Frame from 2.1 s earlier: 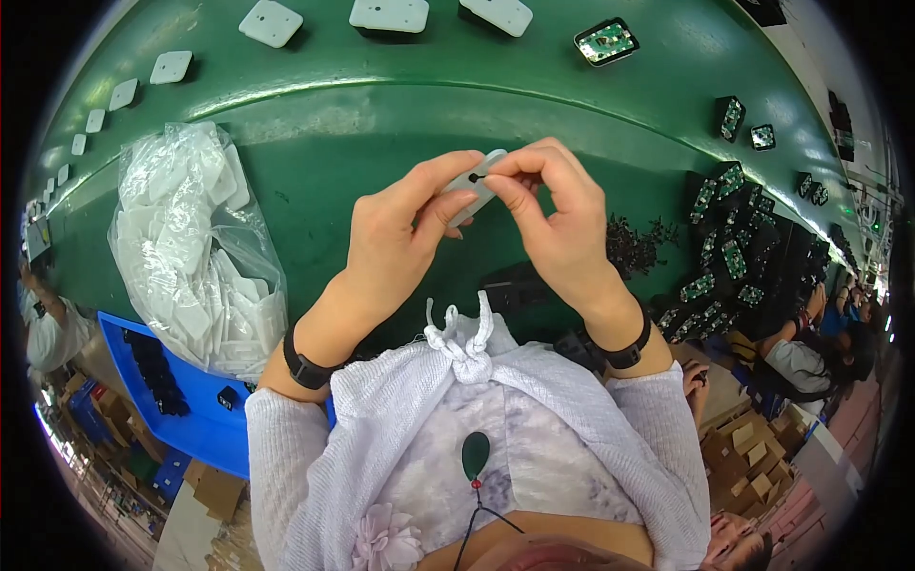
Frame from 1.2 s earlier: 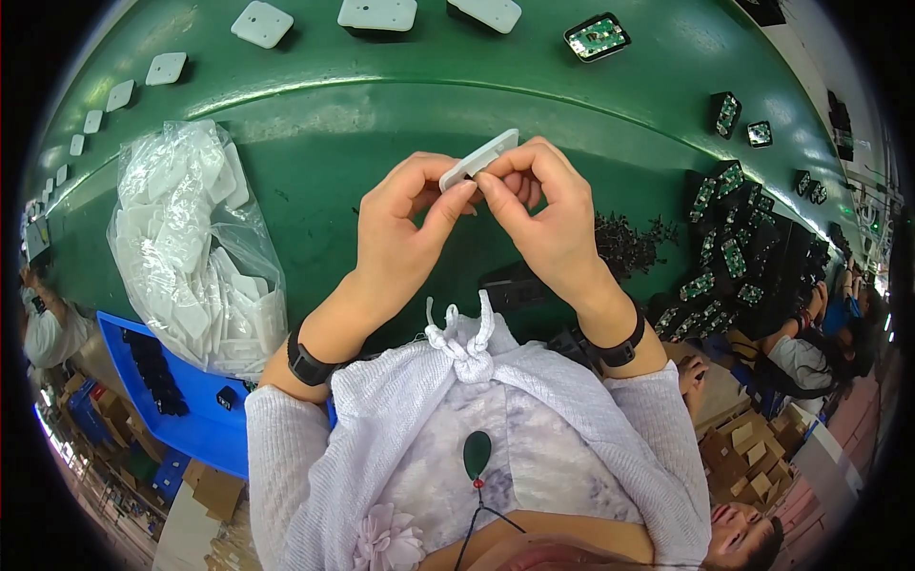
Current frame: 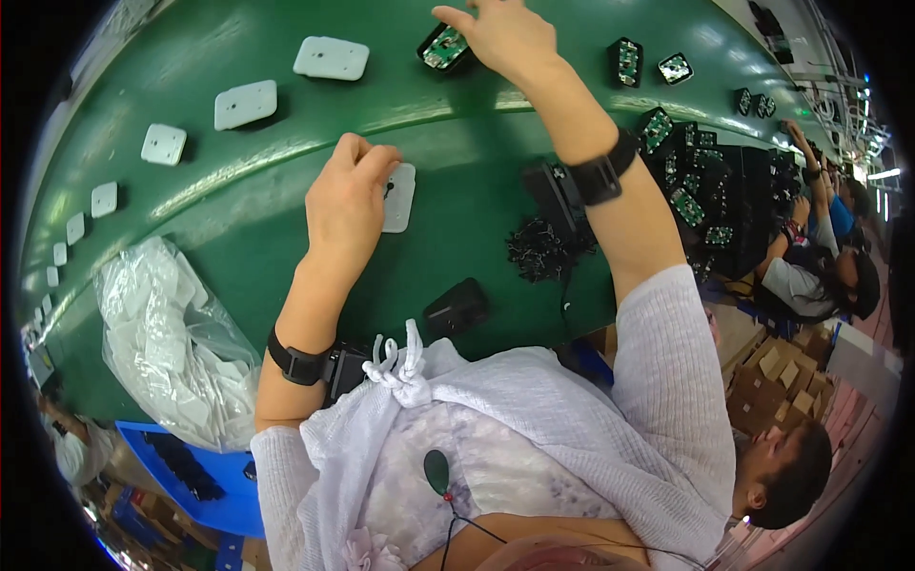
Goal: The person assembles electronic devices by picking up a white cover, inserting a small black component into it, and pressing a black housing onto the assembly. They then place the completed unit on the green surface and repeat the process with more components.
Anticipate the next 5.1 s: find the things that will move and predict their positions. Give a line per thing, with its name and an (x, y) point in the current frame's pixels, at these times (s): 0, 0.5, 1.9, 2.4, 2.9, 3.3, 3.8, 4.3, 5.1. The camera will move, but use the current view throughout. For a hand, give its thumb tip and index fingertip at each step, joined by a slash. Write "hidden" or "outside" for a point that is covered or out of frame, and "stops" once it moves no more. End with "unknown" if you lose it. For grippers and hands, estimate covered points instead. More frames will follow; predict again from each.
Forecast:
white plastic cover: (397, 197) (419, 195) (383, 245) (463, 68) (451, 48) (432, 60) stops
white plastic cover: hidden hidden hidden hidden hidden hidden (359, 257) (360, 245) (390, 205)
black housing with circuit board: (446, 47) (482, 129) (375, 208) (448, 52) (444, 56) (420, 74) stops
small black pin: (390, 187) (431, 188) hidden hidden hidden hidden hidden hidden hidden
left hand: (383, 161)/(391, 158) (409, 216)/(407, 163) (431, 216)/(425, 196) (166, 364)/(159, 358) (165, 338)/(147, 324) (143, 356)/(135, 350) (356, 305)/(354, 290) (351, 264)/(336, 231) (390, 218)/(385, 194)
right hand: (457, 6)/(493, 0) (503, 142)/(486, 98) (433, 192)/(423, 134) (494, 45)/(478, 21) (474, 33)/(470, 17) (525, 97)/(529, 77) (552, 211)/(558, 202) (534, 191)/(528, 189) (468, 185)/(460, 171)

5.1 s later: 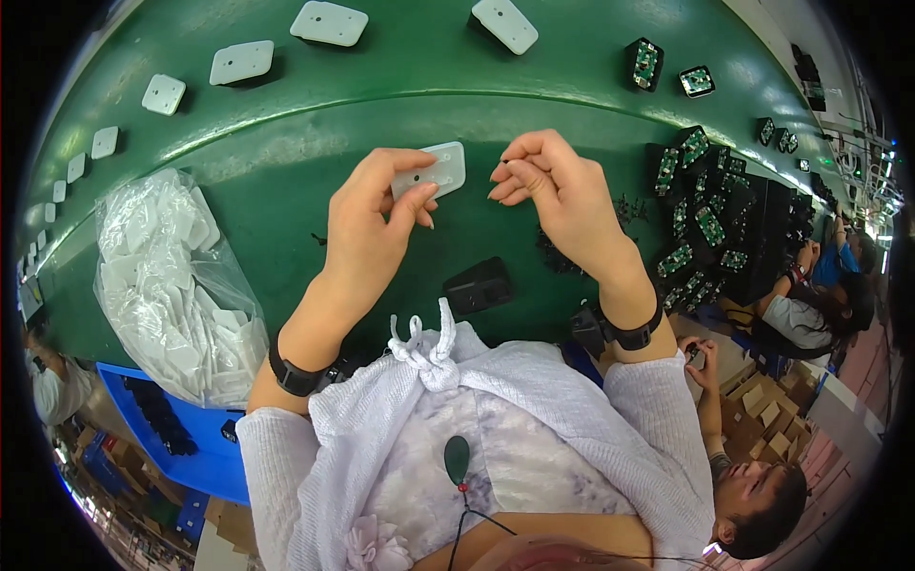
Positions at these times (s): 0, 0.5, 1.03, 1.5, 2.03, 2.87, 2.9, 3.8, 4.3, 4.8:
white plastic cover: (429, 171) (471, 163) (489, 162) (483, 149) (495, 179) (436, 158) (434, 158) (450, 162) (460, 166) (496, 102)
black housing with circuit board: (663, 170) (663, 170) (663, 170) (663, 170) (663, 170) (652, 131) (632, 124) (447, 168) (454, 135) (497, 72)
small black pin: (503, 163) (512, 146) (486, 170) (468, 165) (474, 181) (426, 153) (425, 153) hidden hidden hidden
left hand: (427, 185)/(426, 159) (465, 176)/(466, 155) (472, 173)/(483, 160) (465, 174)/(468, 165) (467, 188)/(471, 183) (434, 164)/(414, 111) (441, 176)/(414, 110) (399, 192)/(435, 150) (447, 183)/(434, 154) (433, 185)/(425, 156)
right hand: (512, 165)/(505, 150) (518, 165)/(520, 146) (501, 178)/(502, 166) (483, 171)/(491, 167) (489, 192)/(510, 163) (630, 132)/(649, 103) (623, 128)/(642, 95) (473, 193)/(456, 155) (482, 169)/(476, 112) (503, 95)/(511, 41)

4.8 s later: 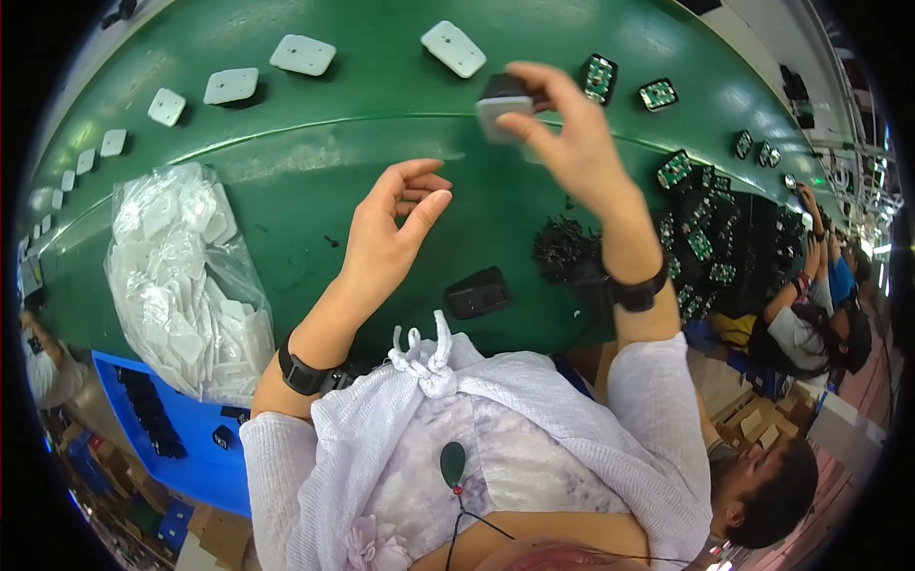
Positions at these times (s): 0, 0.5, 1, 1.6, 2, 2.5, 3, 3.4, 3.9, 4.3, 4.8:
white plastic cover: (503, 118) (539, 66) (511, 62) stops
white plastic cover: hidden hidden hidden (377, 222) (483, 205) (466, 180) (466, 188) (463, 197) (472, 209) (442, 187) (460, 179)
black housing with circuit board: (505, 94) (530, 74) (498, 73) stops
black housing with circuit board: (599, 79) (599, 79) (599, 79) (599, 79) (599, 79) (599, 79) (599, 79) (599, 79) (599, 79) (564, 74) (575, 147)
small black pin: hidden hidden hidden hidden (494, 192) (474, 190) (457, 199) (453, 204) (453, 211) (439, 181) (459, 177)
left hand: (444, 193)/(438, 169) (185, 286)/(182, 276) (188, 261)/(156, 245) (352, 221)/(353, 184) (475, 204)/(478, 192) (453, 194)/(457, 179) (453, 206)/(456, 196) (452, 211)/(451, 206) (456, 214)/(464, 208) (431, 155)/(440, 151) (441, 209)/(447, 155)
right hand: (508, 117)/(516, 71) (546, 61)/(534, 43) (570, 133)/(564, 108) (572, 204)/(576, 189) (511, 190)/(510, 184) (487, 202)/(491, 197) (466, 205)/(478, 207) (464, 219)/(480, 209) (468, 223)/(487, 213) (557, 45)/(593, 23) (582, 162)/(593, 125)

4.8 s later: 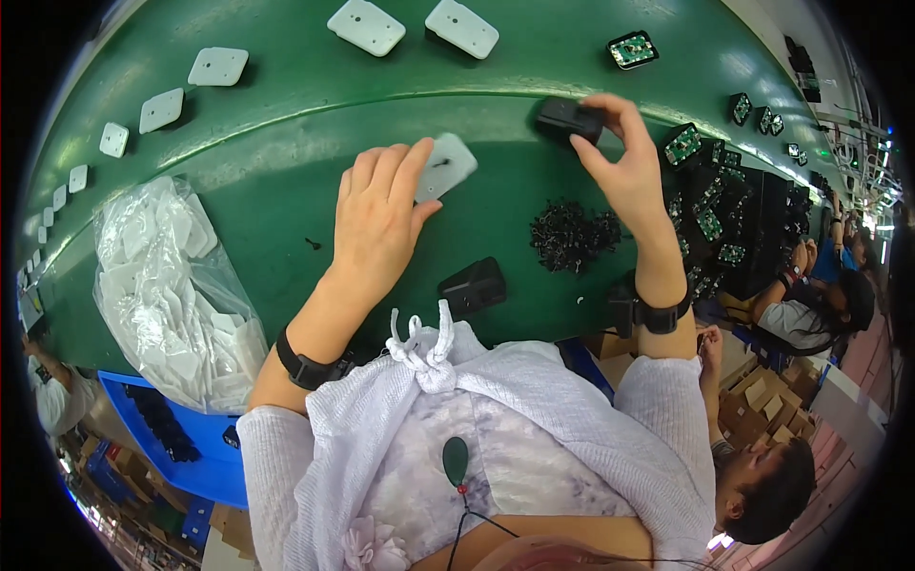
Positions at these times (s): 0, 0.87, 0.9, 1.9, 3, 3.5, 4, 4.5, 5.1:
white plastic cover: (442, 167) hidden hidden (558, 52) (497, 35) stops
white plastic cover: hidden hidden hidden hidden hidden hidden (395, 202) (440, 184) (448, 196)
black housing with circuit board: (570, 121) (457, 180) (459, 178) (539, 33) (486, 50) stops
small black pin: hidden hidden hidden hidden hidden hidden hidden (533, 192) (455, 196)
left hand: (425, 199)/(426, 141) (421, 209)/(440, 164) (426, 209)/(442, 162) (193, 297)/(185, 291) (192, 278)/(160, 261) (141, 318)/(110, 288) (374, 216)/(372, 172) (409, 183)/(419, 170) (442, 207)/(453, 183)
right hand: (579, 138)/(590, 96) (479, 195)/(459, 159) (479, 193)/(460, 156) (562, 43)/(555, 15) (386, 172)/(386, 151) (569, 207)/(575, 189) (566, 204)/(571, 198) (539, 194)/(542, 185) (472, 207)/(472, 201)

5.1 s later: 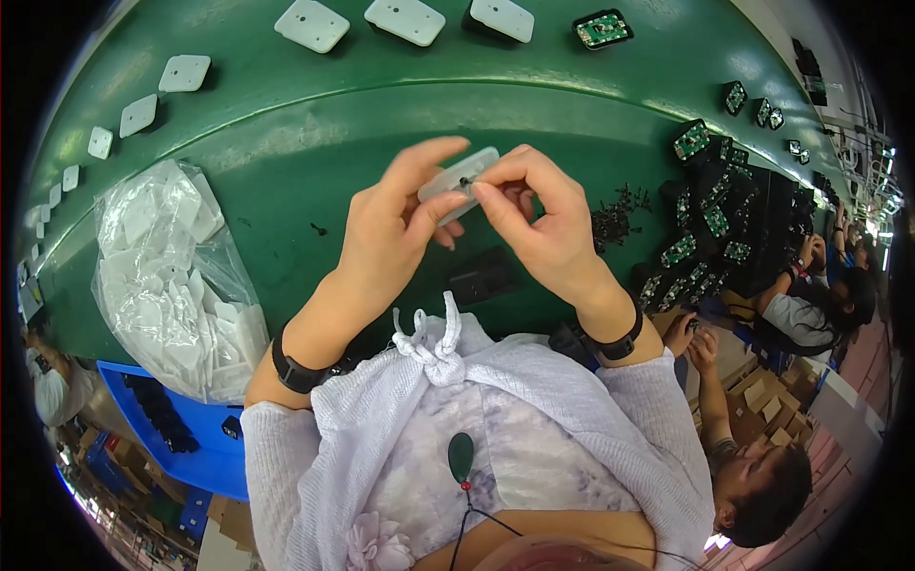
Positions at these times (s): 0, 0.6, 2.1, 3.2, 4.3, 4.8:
white plastic cover: (459, 183) (465, 169) (454, 167) hidden (403, 176) (504, 118)
black housing with circuit board: (602, 30) (602, 30) (584, 54) (470, 161) (380, 149) (497, 74)
small black pin: (466, 183) (454, 182) (457, 160) hidden hidden hidden
left hand: (453, 194)/(464, 169) (448, 188)/(444, 183) (452, 160)/(440, 114) (450, 193)/(459, 143) (404, 198)/(394, 188) (365, 239)/(346, 201)
right hand: (483, 194)/(484, 188) (461, 189)/(474, 185) (589, 39)/(599, 21) (496, 178)/(476, 146) (406, 173)/(396, 114) (516, 88)/(525, 31)

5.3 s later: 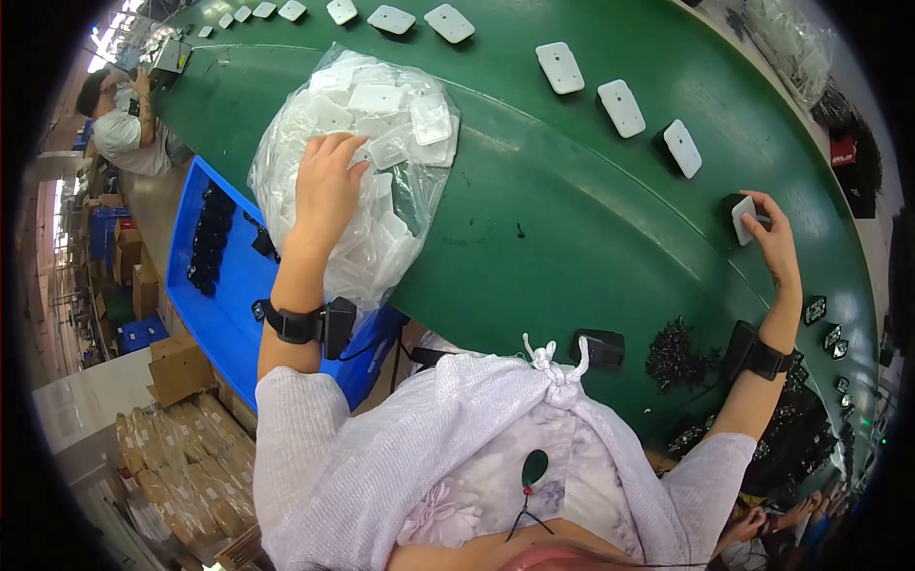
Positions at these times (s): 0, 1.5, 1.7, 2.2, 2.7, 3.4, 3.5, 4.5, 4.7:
white plastic cover: (745, 220) (739, 200) stops
white plastic cover: hidden (622, 272) (643, 292) (636, 287) (648, 268) (641, 262) (638, 265) (607, 237) (610, 237)
black housing with circuit board: (776, 337) (776, 337) (776, 337) (776, 337) (776, 337) (776, 337) (776, 337) (760, 342) (767, 292)
small black pin: hidden hidden (684, 286) (648, 268) (646, 266) (633, 262) (631, 263) (609, 227) (612, 230)
left hand: (362, 161)/(364, 139) (611, 256)/(642, 249) (642, 275)/(658, 267) (637, 272)/(645, 267) (630, 264)/(639, 257) (630, 265)/(627, 259) (629, 265)/(626, 260) (618, 206)/(627, 201) (607, 253)/(629, 210)
right hand: (745, 216)/(743, 192) (692, 315)/(698, 308) (686, 295)/(689, 289) (657, 282)/(665, 273) (651, 281)/(658, 285) (637, 277)/(650, 279) (643, 278)/(656, 281) (760, 308)/(772, 330) (758, 288)/(777, 278)

